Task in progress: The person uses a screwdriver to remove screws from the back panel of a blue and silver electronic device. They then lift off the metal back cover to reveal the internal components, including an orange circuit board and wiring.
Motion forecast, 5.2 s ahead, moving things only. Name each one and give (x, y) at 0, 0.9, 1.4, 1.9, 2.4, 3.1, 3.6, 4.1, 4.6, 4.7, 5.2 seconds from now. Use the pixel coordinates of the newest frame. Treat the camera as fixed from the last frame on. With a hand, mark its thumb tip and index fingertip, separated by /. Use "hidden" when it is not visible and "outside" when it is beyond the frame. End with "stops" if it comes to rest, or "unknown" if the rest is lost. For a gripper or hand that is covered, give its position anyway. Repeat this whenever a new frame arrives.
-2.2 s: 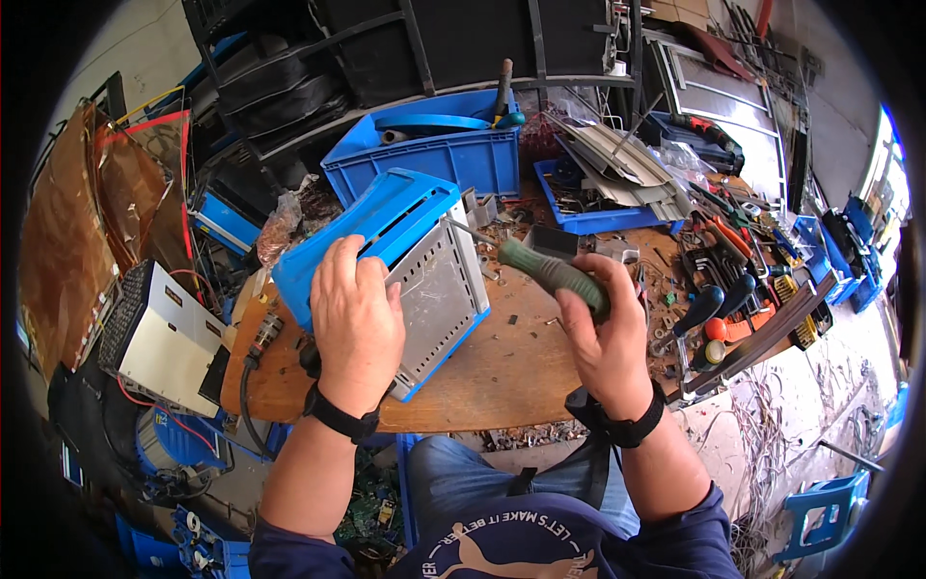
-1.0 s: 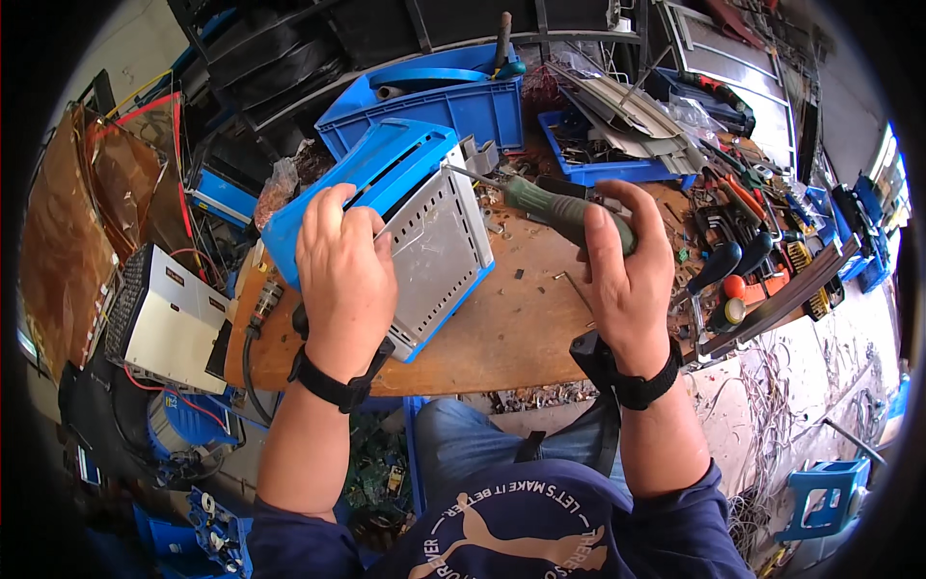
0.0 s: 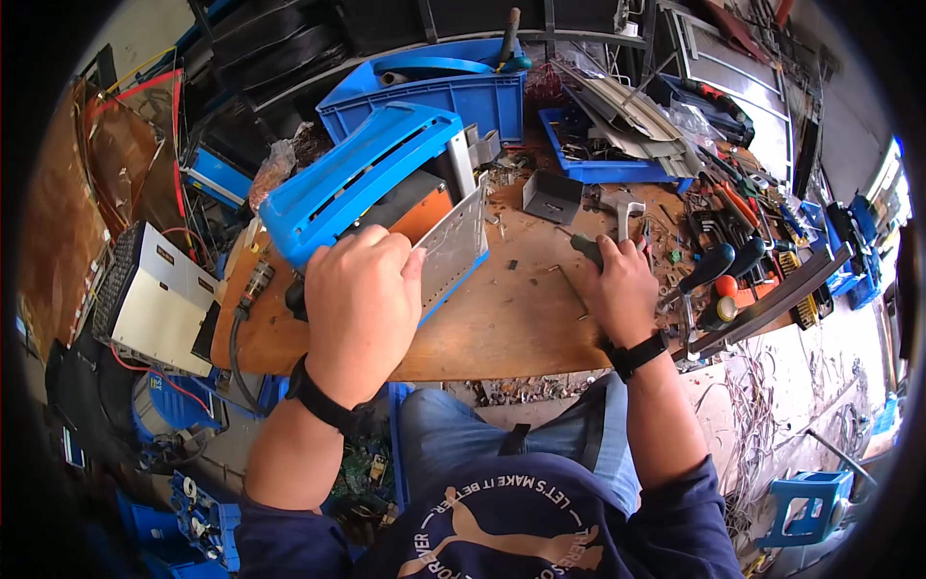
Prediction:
green-handled screwdriver: (589, 249) (479, 355) (471, 358) (473, 358) (467, 365) (463, 370) (464, 366) (464, 367) (527, 335) (552, 332) (599, 304)
slotted silver metal cover panel: (441, 255) (416, 251) (416, 251) (416, 251) (417, 250) (418, 251) (417, 251) (419, 252) (451, 219) (481, 202) (625, 205)
left hand: (417, 254)/(395, 268) (382, 231)/(367, 244) (390, 229)/(371, 244) (384, 230)/(372, 238) (392, 228)/(369, 243) (392, 224)/(374, 240) (386, 224)/(377, 238) (386, 219)/(376, 233) (434, 184)/(400, 200) (468, 156)/(425, 171) (588, 236)/(577, 236)
right hand: (592, 265)/(603, 250) (513, 369)/(512, 351) (505, 374)/(508, 353) (505, 372)/(505, 354) (490, 387)/(493, 362) (484, 387)/(492, 367) (487, 378)/(494, 357) (490, 389)/(490, 365) (557, 366)/(561, 335) (581, 364)/(588, 331) (604, 324)/(618, 299)

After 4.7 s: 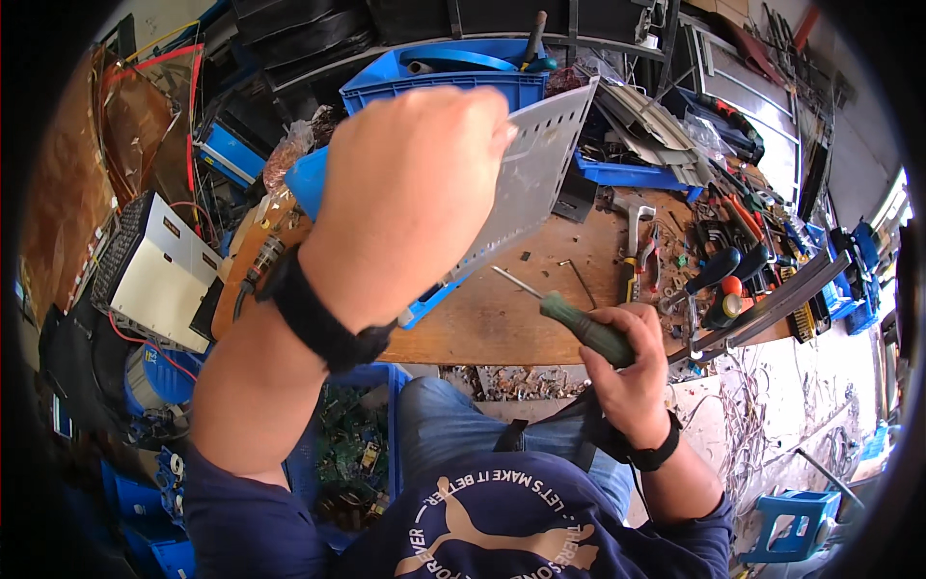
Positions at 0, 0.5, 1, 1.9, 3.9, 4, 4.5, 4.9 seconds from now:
blue and silver electronic device: (394, 195) (394, 195) (394, 195) (394, 195) (413, 187) (415, 188) (419, 187) (410, 192)
green-handled screwdriver: (567, 316) (610, 296) (613, 322) (604, 257) (572, 284) stops
slotted silver metal cover panel: (514, 181) (646, 201) (572, 275) (497, 188) (625, 78) (625, 81) (611, 83) (615, 89)
left hand: (510, 133)/(468, 143) (608, 224)/(599, 224) (563, 315)/(557, 311) (440, 237)/(448, 219) (362, 183)/(345, 141) (366, 182)/(352, 141) (352, 180)/(347, 143) (354, 179)/(343, 148)
right hand: (592, 350)/(601, 318) (614, 316)/(629, 293) (606, 330)/(618, 308) (608, 291)/(613, 267) (657, 83)/(642, 83) (665, 87)/(649, 88) (624, 77)/(629, 87) (526, 81)/(522, 75)

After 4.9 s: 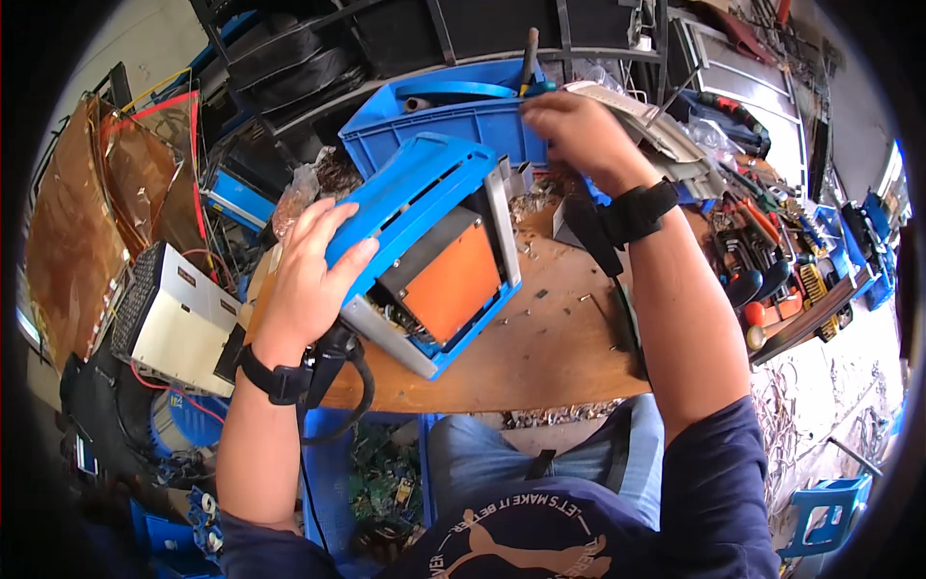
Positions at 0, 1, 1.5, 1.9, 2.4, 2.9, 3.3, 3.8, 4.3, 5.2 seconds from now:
blue and silver electronic device: (422, 253) (406, 249) (400, 241) (401, 240) (402, 242) (406, 244) (417, 242) (429, 232) (428, 225) (448, 211)
left hand: (363, 245)/(348, 211) (339, 235)/(326, 189) (329, 218)/(320, 180) (332, 217)/(320, 181) (334, 216)/(323, 176) (340, 217)/(329, 178) (344, 217)/(333, 179) (368, 209)/(345, 169) (378, 188)/(358, 172) (377, 391)/(358, 378)
right hand: (529, 119)/(524, 111) (464, 191)/(470, 162) (450, 182)/(456, 151) (450, 181)/(454, 151) (454, 181)/(465, 148) (458, 178)/(468, 146) (468, 178)/(473, 145) (486, 167)/(490, 143) (493, 161)/(499, 141) (495, 158)/(499, 138)

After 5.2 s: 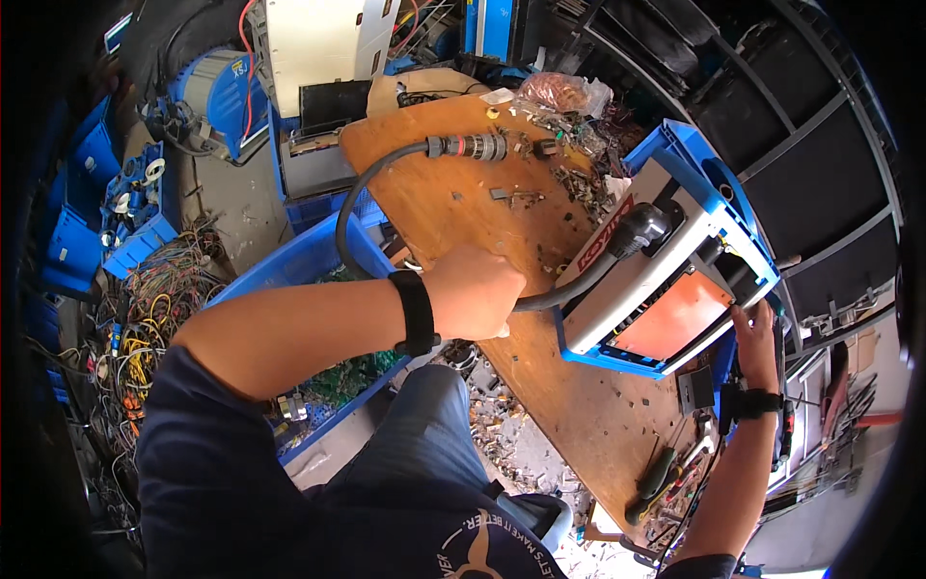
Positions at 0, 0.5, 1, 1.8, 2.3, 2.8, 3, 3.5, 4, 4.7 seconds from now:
blue and silver electronic device: (666, 275) (668, 283) (673, 285) (678, 337) (689, 355) (674, 357) (684, 359) (669, 355) (659, 321) (694, 319)
left hand: (502, 331)/(495, 296) (495, 294)/(482, 288) (493, 323)/(484, 318) (489, 373)/(484, 369) (485, 380)/(479, 377) (484, 399)/(483, 386) (491, 388)/(485, 388) (488, 393)/(488, 378) (478, 383)/(476, 357) (646, 325)/(677, 189)
right hand: (737, 311)/(747, 301) (742, 317)/(748, 311) (747, 331)/(754, 316) (741, 372)/(749, 347) (741, 375)/(751, 349) (736, 379)/(749, 353) (737, 378)/(752, 352) (733, 380)/(753, 354) (709, 367)/(739, 337) (715, 353)/(745, 336)

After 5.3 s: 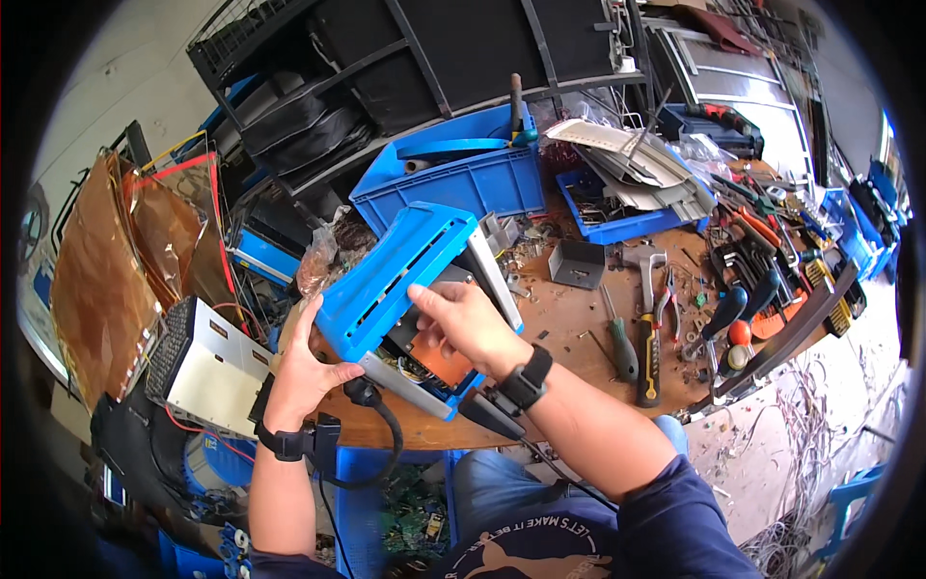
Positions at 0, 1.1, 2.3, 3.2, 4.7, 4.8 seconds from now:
blue and silver electronic device: (417, 308) (441, 315) (411, 307) (396, 299) (403, 300) (405, 301)
left hand: (364, 373)/(320, 298) (368, 345)/(345, 289) (342, 317)/(322, 274) (297, 250)/(304, 269) (314, 255)/(313, 269) (318, 255)/(314, 271)
right hand: (410, 294)/(413, 314) (473, 421)/(471, 412) (544, 427)/(556, 420) (549, 439)/(555, 429) stops

